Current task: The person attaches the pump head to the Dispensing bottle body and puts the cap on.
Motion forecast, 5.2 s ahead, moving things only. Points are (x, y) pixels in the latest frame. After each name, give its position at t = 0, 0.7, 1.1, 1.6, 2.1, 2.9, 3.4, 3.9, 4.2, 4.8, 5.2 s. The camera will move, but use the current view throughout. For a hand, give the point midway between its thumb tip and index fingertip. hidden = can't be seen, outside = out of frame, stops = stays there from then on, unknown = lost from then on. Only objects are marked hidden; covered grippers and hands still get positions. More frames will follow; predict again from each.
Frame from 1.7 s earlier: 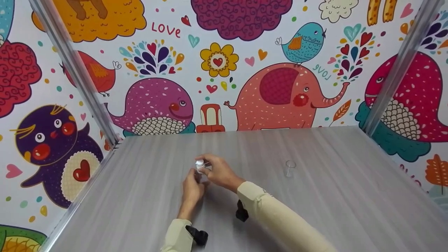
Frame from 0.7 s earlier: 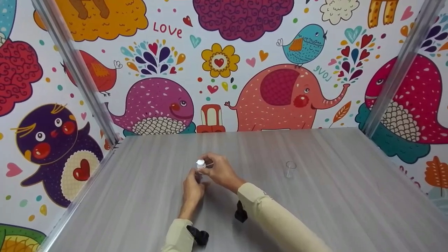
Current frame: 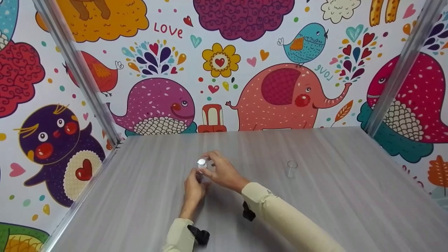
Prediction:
right hand: (200, 168) (214, 170) (219, 174) (226, 175) (235, 175) (246, 176) (253, 173) (260, 172) (265, 172) (272, 170) (276, 169)

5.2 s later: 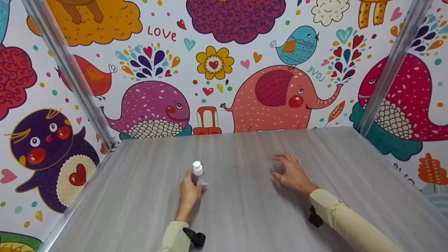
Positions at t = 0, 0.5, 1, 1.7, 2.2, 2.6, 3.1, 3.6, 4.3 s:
right hand: (271, 170) (275, 167) (281, 166) (284, 170) (286, 172) stops

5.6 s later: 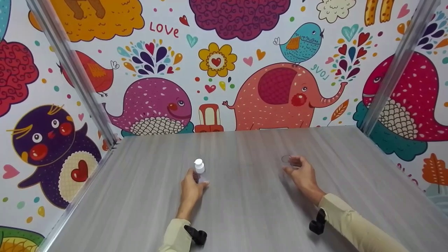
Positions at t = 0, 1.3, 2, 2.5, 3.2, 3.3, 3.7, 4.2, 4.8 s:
clear plastic cap: (288, 162) (278, 163) (273, 165) (268, 165) (262, 166) (261, 166) (259, 168) (255, 170) (250, 170)
right hand: (287, 166) (276, 166) (273, 168) (268, 171) (261, 171) (260, 171) (255, 173) (252, 175) (247, 175)

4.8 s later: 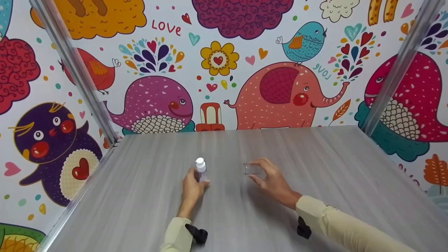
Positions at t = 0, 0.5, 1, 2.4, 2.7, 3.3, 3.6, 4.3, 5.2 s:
clear plastic cap: (251, 169) (247, 172) (241, 175) (233, 165) (230, 164) (221, 161) (218, 159) (213, 154) (208, 152)
right hand: (248, 174) (243, 178) (238, 180) (230, 169) (226, 167) (220, 164) (219, 162) (210, 155) (205, 156)

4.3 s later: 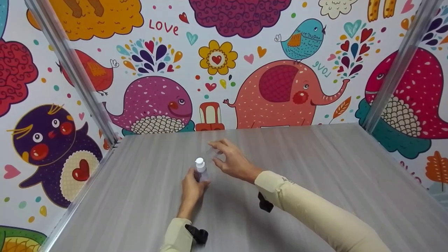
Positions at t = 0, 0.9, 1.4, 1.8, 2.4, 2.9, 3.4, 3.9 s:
clear plastic cap: (213, 154) (208, 152) (202, 152) (200, 155) (199, 163) stops
right hand: (209, 155) (204, 156) (198, 156) (197, 159) (197, 166) stops

